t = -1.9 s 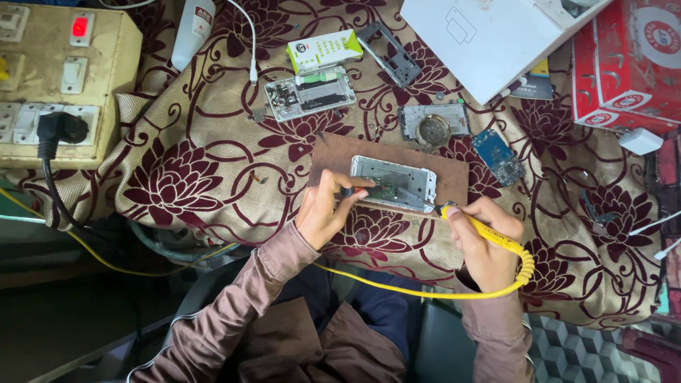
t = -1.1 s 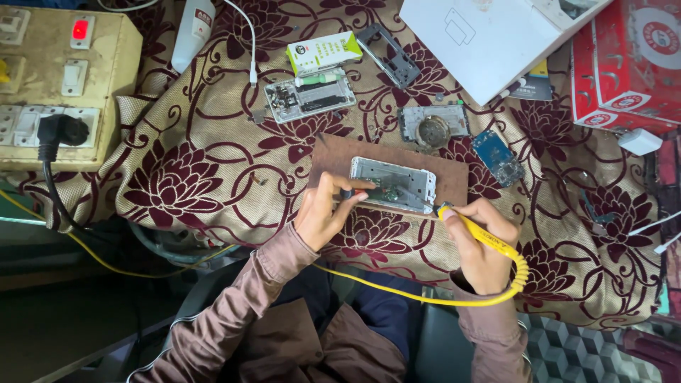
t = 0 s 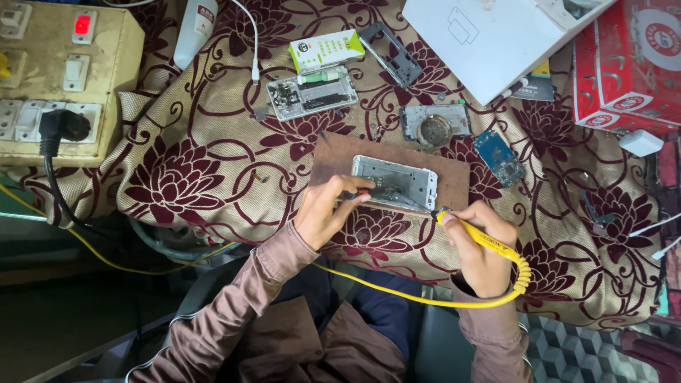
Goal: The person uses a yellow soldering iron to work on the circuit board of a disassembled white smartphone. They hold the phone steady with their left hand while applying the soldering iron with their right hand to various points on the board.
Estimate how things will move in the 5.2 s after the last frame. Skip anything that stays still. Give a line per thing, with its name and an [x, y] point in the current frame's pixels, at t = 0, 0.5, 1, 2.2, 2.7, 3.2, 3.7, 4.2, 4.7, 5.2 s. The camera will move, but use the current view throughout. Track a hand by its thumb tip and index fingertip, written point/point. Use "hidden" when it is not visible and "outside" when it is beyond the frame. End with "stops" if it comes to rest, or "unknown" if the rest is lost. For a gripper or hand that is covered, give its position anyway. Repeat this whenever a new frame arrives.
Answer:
left hand: [366, 197]/[352, 189] [357, 189]/[350, 174] [360, 191]/[355, 169] [357, 190]/[360, 178] stops

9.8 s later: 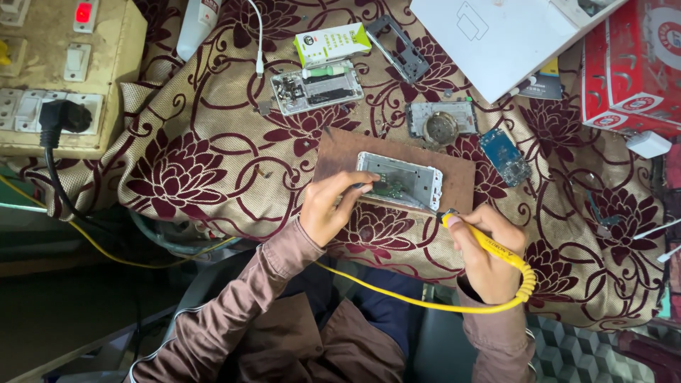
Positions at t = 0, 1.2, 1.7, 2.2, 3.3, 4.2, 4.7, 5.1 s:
right hand: [454, 223]/[459, 235] [451, 221]/[458, 227] [451, 220]/[457, 226] [453, 222]/[457, 226] [447, 224]/[453, 230] [448, 219]/[454, 227] [440, 228]/[447, 231] [455, 218]/[461, 222]

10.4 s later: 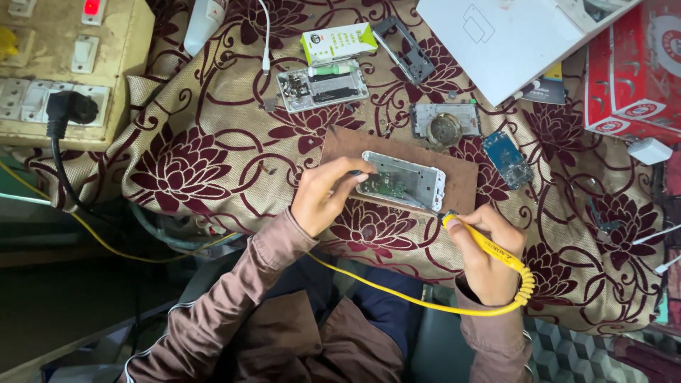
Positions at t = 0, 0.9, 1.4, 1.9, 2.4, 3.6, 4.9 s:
right hand: [453, 223]/[456, 228] [453, 222]/[457, 228] [446, 215]/[449, 221] [440, 225]/[445, 223] [444, 213]/[450, 229] stops

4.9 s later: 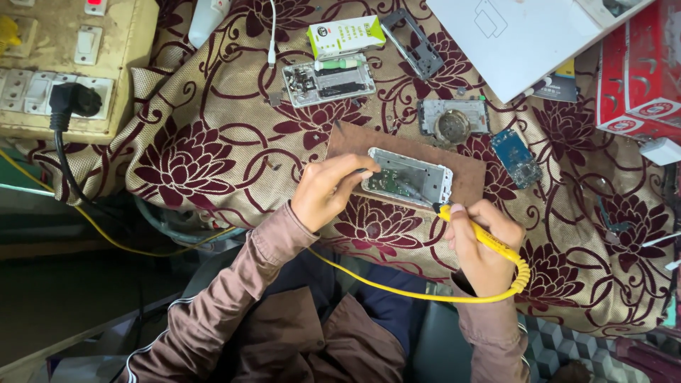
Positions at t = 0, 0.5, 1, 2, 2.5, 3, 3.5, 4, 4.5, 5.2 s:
yellow soldering iron: [467, 224] [461, 226] [466, 224] [462, 224] [479, 231] stops
right hand: [455, 208]/[455, 227] [446, 215]/[447, 224] [453, 211]/[452, 224] [450, 209]/[448, 223] [467, 218]/[468, 231] [469, 216]/[467, 231] [463, 220]/[465, 228] stops

